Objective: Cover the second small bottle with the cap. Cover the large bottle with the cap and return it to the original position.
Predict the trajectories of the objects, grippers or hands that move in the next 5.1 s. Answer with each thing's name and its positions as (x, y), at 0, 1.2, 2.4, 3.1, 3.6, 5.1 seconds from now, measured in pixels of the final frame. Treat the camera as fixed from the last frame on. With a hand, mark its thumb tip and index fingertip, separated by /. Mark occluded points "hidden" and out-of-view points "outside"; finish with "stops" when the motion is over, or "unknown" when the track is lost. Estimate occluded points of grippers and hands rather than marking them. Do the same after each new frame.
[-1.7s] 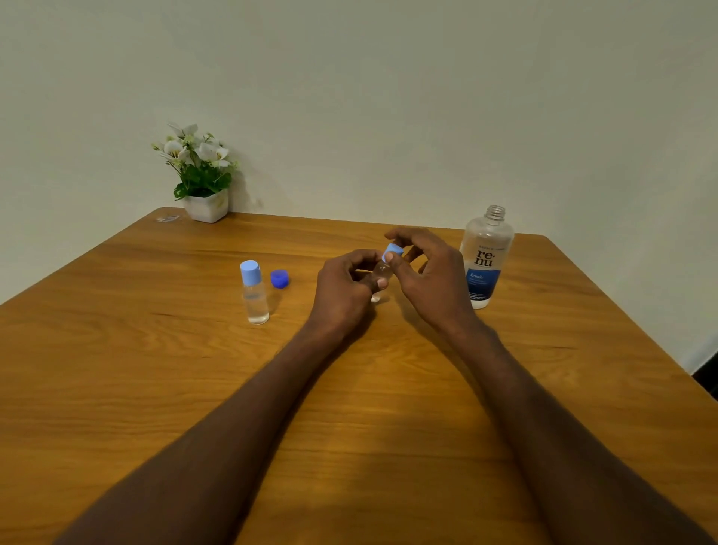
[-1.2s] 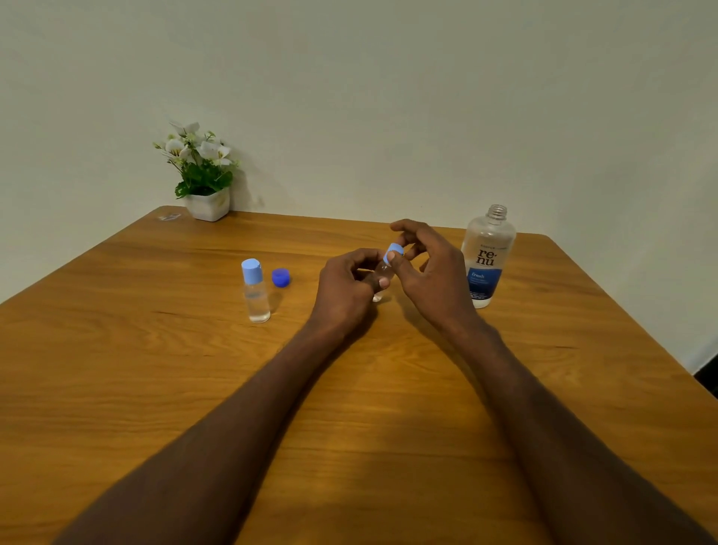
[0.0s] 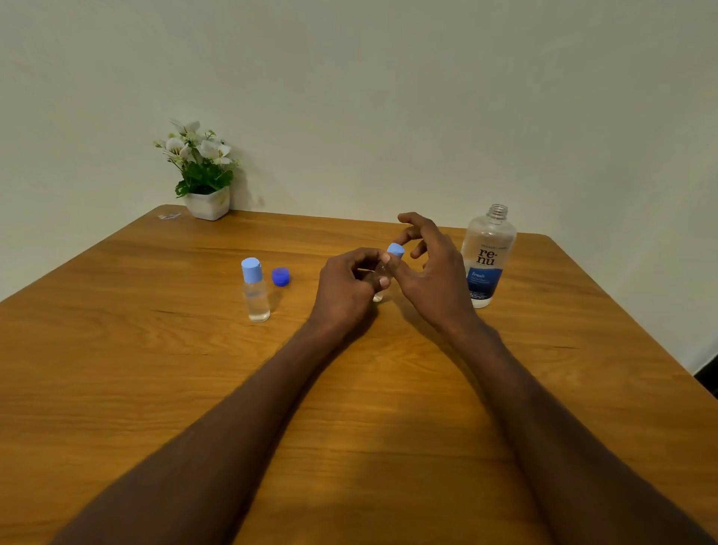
dark blue bottle cap: (280, 276) (280, 276) (280, 276) (280, 276) (285, 272) (508, 203)
light blue bottle cap: (395, 251) (394, 252) (373, 254) stops
left hand: (385, 277)/(387, 251) (384, 278)/(388, 253) (363, 282)/(357, 254) (285, 319)/(290, 323) (286, 303)/(291, 316) (508, 274)/(476, 234)
right hand: (386, 253)/(402, 216) (387, 255)/(399, 220) (369, 265)/(376, 234) (293, 294)/(277, 265) (293, 277)/(276, 263) (510, 211)/(517, 192)

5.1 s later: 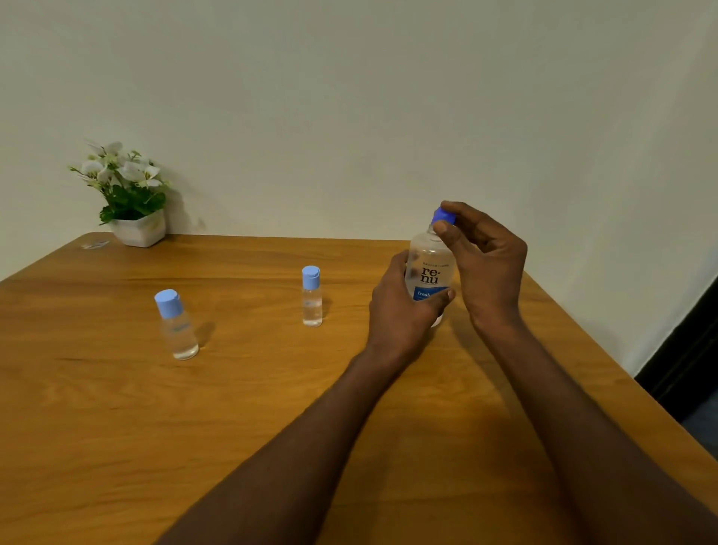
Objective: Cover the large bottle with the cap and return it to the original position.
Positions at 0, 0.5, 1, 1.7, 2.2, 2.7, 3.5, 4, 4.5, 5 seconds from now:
large clear renu bottle: (430, 272) (428, 273) (427, 275) (427, 274) (427, 274) (426, 275) (430, 275) (407, 217) (224, 179) (197, 217)
dark blue bottle cap: (443, 217) (437, 223) (437, 224) (440, 222) (439, 223) (440, 223) (441, 222) (427, 145) (215, 102) (178, 170)
left hand: (451, 289)/(418, 249) (450, 289)/(418, 249) (445, 297)/(418, 255) (443, 298)/(417, 254) (445, 297)/(418, 255) (444, 297)/(417, 254) (436, 307)/(406, 268) (310, 232)/(317, 237) (133, 225)/(144, 225) (174, 274)/(172, 261)
right hand: (444, 225)/(451, 206) (437, 230)/(443, 213) (427, 225)/(441, 217) (429, 228)/(449, 206) (431, 228)/(446, 207) (428, 230)/(450, 203) (416, 268)/(447, 234) (396, 200)/(432, 175) (204, 159)/(246, 141) (175, 209)/(213, 188)

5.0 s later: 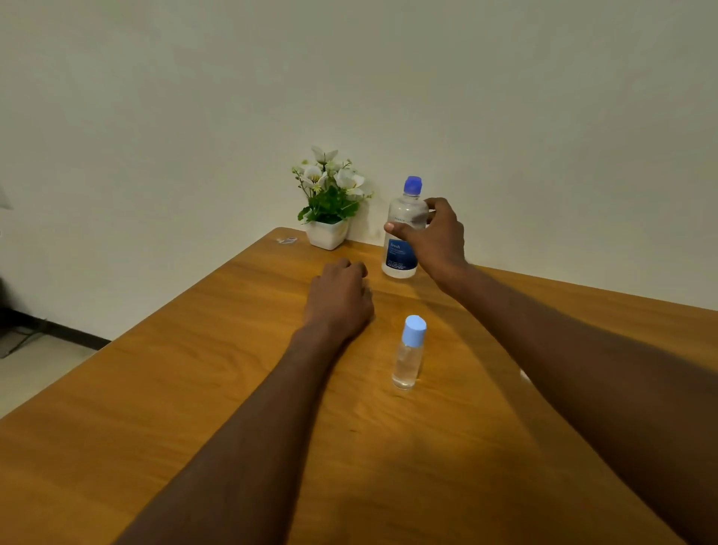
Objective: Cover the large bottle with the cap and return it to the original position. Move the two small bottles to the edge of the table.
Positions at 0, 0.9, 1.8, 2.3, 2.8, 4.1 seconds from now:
small clear bottle: (408, 355) (408, 355) (408, 355) (408, 355) (450, 350) outside
left hand: (370, 286)/(366, 272) (370, 284)/(363, 280) (371, 286)/(375, 283) (391, 349)/(389, 344) (414, 356)/(409, 353) (707, 357)/(646, 328)
right hand: (388, 222)/(422, 204) (393, 249)/(419, 244) (430, 280)/(415, 273) (417, 366)/(427, 323) (439, 348)/(446, 336) outside

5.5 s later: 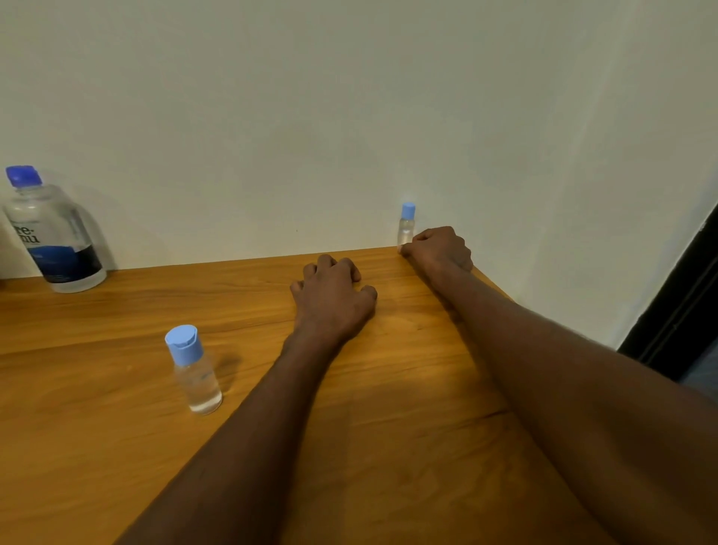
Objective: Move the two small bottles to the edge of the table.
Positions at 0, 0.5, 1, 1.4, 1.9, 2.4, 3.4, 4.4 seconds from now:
small clear bottle: (196, 376) (196, 376) (196, 376) (196, 376) (206, 370) (332, 304) (398, 234) (393, 230)
light blue bottle cap: (184, 344) (184, 344) (184, 344) (184, 344) (213, 326) (366, 289) (400, 217) (394, 211)
left hand: (370, 286)/(358, 275) (364, 286)/(357, 283) (385, 342)/(397, 334) (106, 514)/(98, 501) (134, 500)/(127, 476) (250, 406)/(238, 356) (314, 290)/(302, 304) (312, 289)/(302, 304)
right hand: (400, 245)/(415, 243) (411, 259)/(416, 260) (409, 303)/(396, 293) (227, 391)/(269, 342) (164, 404)/(202, 373) (318, 320)/(324, 312) (387, 252)/(412, 250) (399, 248)/(410, 249)

